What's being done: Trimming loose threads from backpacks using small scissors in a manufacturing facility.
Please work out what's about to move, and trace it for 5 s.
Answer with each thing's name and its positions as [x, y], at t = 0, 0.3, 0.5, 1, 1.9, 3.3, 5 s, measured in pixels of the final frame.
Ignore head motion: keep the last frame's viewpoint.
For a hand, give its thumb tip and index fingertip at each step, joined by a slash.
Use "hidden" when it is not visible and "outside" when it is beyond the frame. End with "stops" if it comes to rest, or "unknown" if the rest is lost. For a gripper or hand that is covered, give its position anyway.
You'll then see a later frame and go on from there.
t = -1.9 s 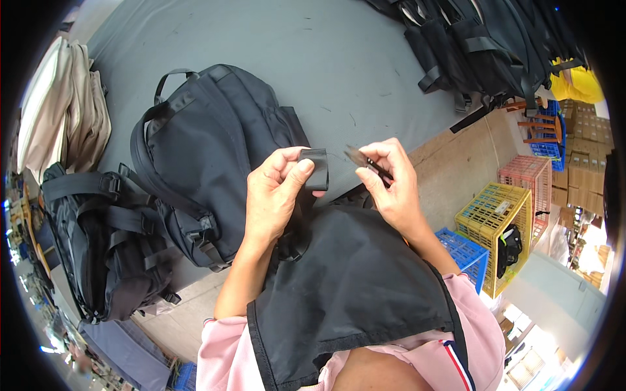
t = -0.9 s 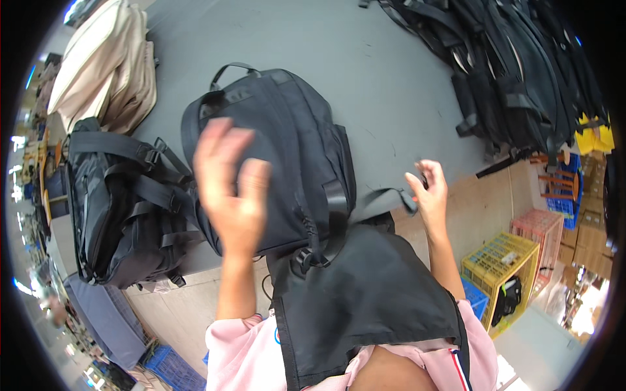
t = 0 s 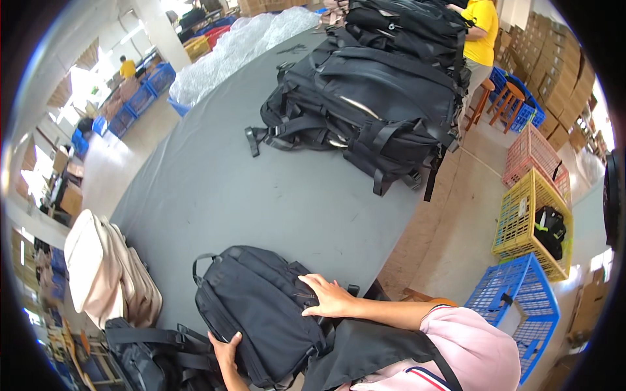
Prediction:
black backpack: [262, 311] [236, 303] [168, 273] [245, 289] [359, 66] [386, 46] [386, 46]
black backpack: [152, 357] [152, 357] [152, 357] [152, 357] [152, 357] [224, 314] [259, 257]
thread snips with orange cord: [316, 266] [302, 269] [294, 237] [337, 166] [388, 82] hidden [255, 210]
left hand: [240, 336]/[209, 331] [204, 340]/[175, 320] [155, 349]/[133, 340] [190, 314]/[184, 302] [178, 258]/[166, 246] [274, 331]/[270, 321] [243, 214]/[246, 212]
right hand: [306, 315]/[302, 277] [294, 290]/[290, 264] [273, 258]/[274, 215] [271, 274]/[269, 260] [382, 68]/[382, 70] [255, 206]/[252, 208] [257, 212]/[256, 206]

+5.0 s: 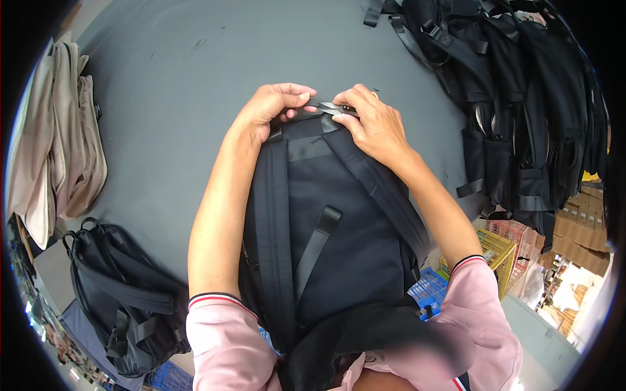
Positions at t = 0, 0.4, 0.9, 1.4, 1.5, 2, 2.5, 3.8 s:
black backpack: [331, 220] [331, 221] [329, 221] [326, 220] [327, 220] [326, 221] [322, 219] [311, 222]
thread snips with orange cord: [337, 109] [342, 112] [337, 111] [339, 104] [342, 105] [333, 108] [333, 121] [282, 116]
left hand: [309, 97]/[312, 94] [308, 98]/[309, 95] [305, 98]/[308, 95] [309, 93]/[309, 101] [311, 92]/[309, 99] [305, 91]/[305, 98] [259, 85]/[272, 87] [265, 123]/[265, 101]
right hand: [340, 115]/[343, 104] [342, 115]/[342, 107] [341, 116]/[338, 104] [324, 120]/[325, 116] [327, 117]/[329, 110] [330, 122]/[323, 106] [318, 130]/[327, 114] [303, 120]/[292, 115]

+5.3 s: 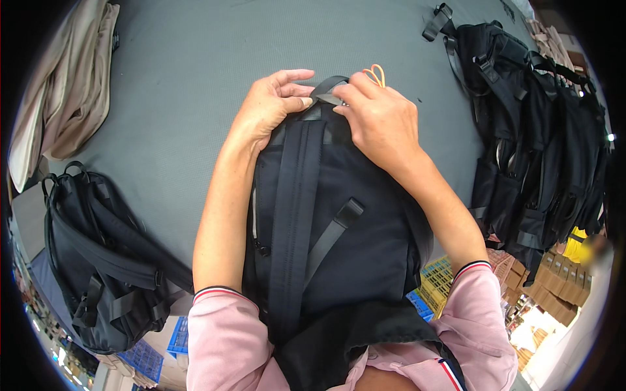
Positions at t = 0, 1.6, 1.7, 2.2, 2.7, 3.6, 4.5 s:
black backpack: [335, 213] [339, 213] [339, 214] [343, 211] [349, 208] [352, 209] [357, 205]
thread snips with orange cord: [334, 100] [335, 95] [338, 95] [398, 102] [398, 150] [398, 131] [391, 126]
right hand: [349, 109]/[347, 101] [341, 101]/[341, 91] [343, 101]/[343, 90] [379, 112]/[397, 95] [379, 160]/[398, 130] [389, 133]/[399, 117] [386, 129]/[394, 120]

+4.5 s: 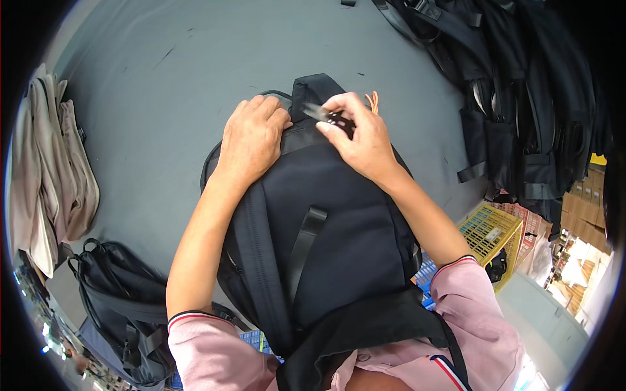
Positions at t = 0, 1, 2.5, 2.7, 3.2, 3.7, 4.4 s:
black backpack: [313, 213] [312, 210] [297, 216] [295, 218] [294, 224] [300, 222] [303, 225]
thread snips with orange cord: [329, 117] [323, 125] [329, 127] [322, 148] [311, 156] [235, 116] [240, 127]
left hand: [284, 124]/[284, 118] [294, 113]/[291, 113] [235, 125]/[238, 129] [263, 184]/[212, 140] [271, 245]/[256, 209] [247, 188]/[222, 180] [254, 172]/[235, 185]
right hand: [324, 123]/[330, 110] [323, 129]/[325, 121] [325, 139]/[325, 117] [313, 157]/[307, 132] [302, 159]/[294, 149] [242, 122]/[240, 110] [245, 133]/[248, 124]

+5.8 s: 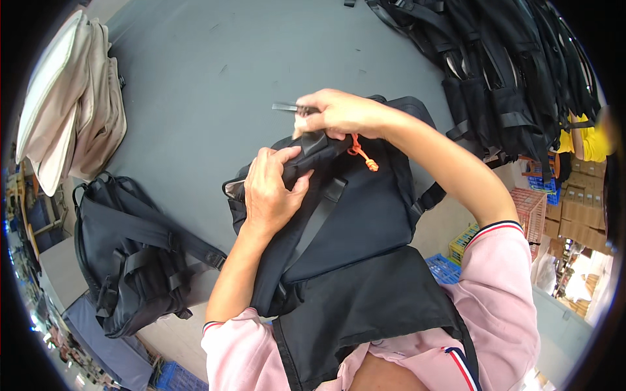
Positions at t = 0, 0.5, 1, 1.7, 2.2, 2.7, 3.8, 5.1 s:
black backpack: [333, 200] [318, 185] [319, 185] [320, 186] [318, 187] hidden [323, 157] [319, 145]
thread snips with orange cord: [297, 109] [329, 137] [320, 138] [323, 137] [324, 134] [319, 137] [362, 157] [378, 48]
left hand: [304, 169]/[293, 147] [295, 161]/[289, 123] [295, 168]/[292, 131] stops
right hand: [299, 123]/[307, 126] [332, 146]/[329, 127] [327, 142]/[325, 129] [329, 144]/[326, 131] [328, 142]/[323, 129] [327, 142]/[320, 130] [354, 161]/[368, 155] [367, 60]/[367, 63]

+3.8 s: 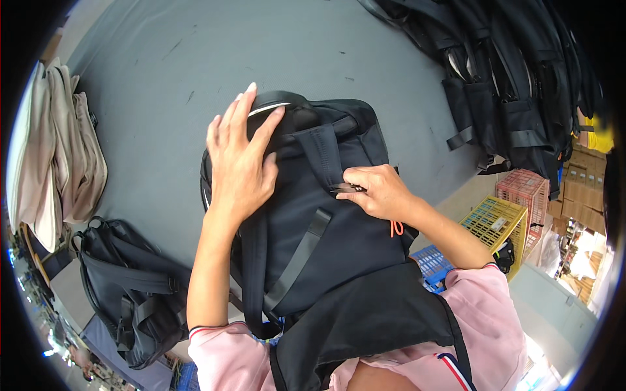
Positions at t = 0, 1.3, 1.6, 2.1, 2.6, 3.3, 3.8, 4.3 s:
black backpack: [305, 203] [298, 187] [296, 171] [323, 182] [339, 226] [343, 232] stops
thread snips with orange cord: [350, 189] [363, 58] [367, 76] [337, 85] [320, 225] [357, 223] [359, 252] [348, 249]
left hand: [255, 154]/[273, 111] [202, 108]/[199, 105] [211, 108]/[207, 109] [259, 196]/[254, 201] [264, 259]/[284, 241] [351, 283]/[331, 251] [338, 289]/[318, 255] [340, 294]/[328, 264]
right hand: [342, 194]/[357, 186] [348, 77]/[350, 78] [345, 92]/[360, 94] [325, 101]/[342, 92] [305, 236]/[276, 232] [348, 237]/[355, 236] [365, 248]/[366, 244] [352, 257]/[339, 242]

